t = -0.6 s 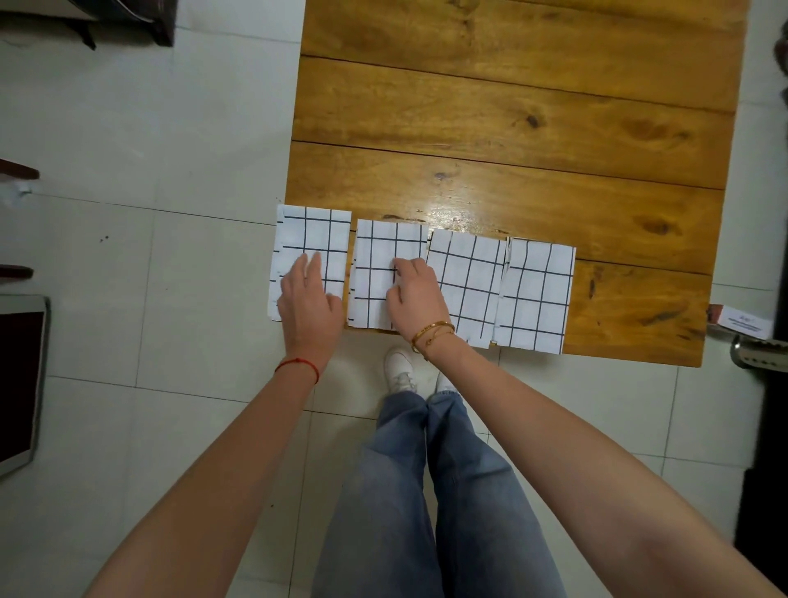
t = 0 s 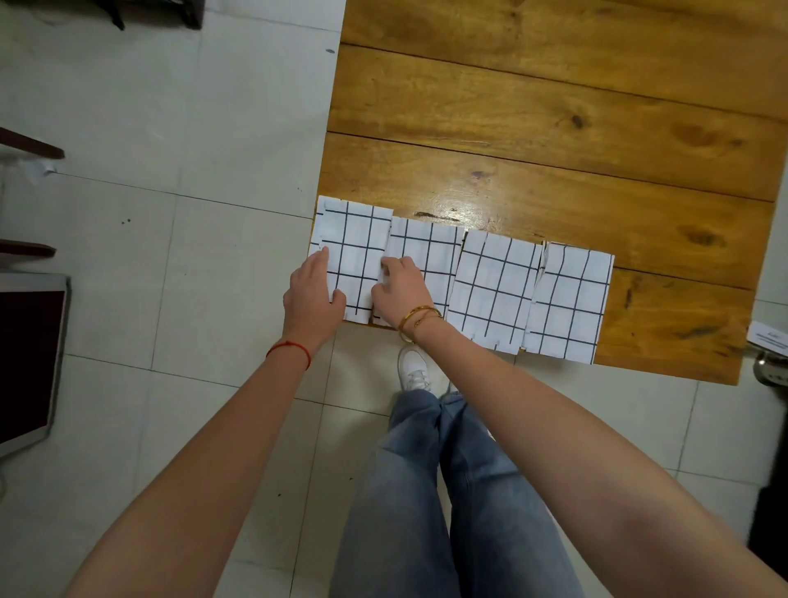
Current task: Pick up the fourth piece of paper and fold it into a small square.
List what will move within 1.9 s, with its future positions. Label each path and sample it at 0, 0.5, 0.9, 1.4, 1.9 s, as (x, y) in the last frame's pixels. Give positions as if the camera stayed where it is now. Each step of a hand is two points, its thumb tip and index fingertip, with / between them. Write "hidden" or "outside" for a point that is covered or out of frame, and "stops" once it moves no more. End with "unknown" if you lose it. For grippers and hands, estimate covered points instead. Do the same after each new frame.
left hand: (334, 290)/(321, 249) (326, 292)/(313, 256) (357, 297)/(353, 259) (394, 307)/(394, 265) (457, 329)/(458, 285)
right hand: (381, 284)/(384, 261) (382, 284)/(385, 264) (440, 281)/(440, 259) (470, 297)/(470, 274) (528, 324)/(530, 293)

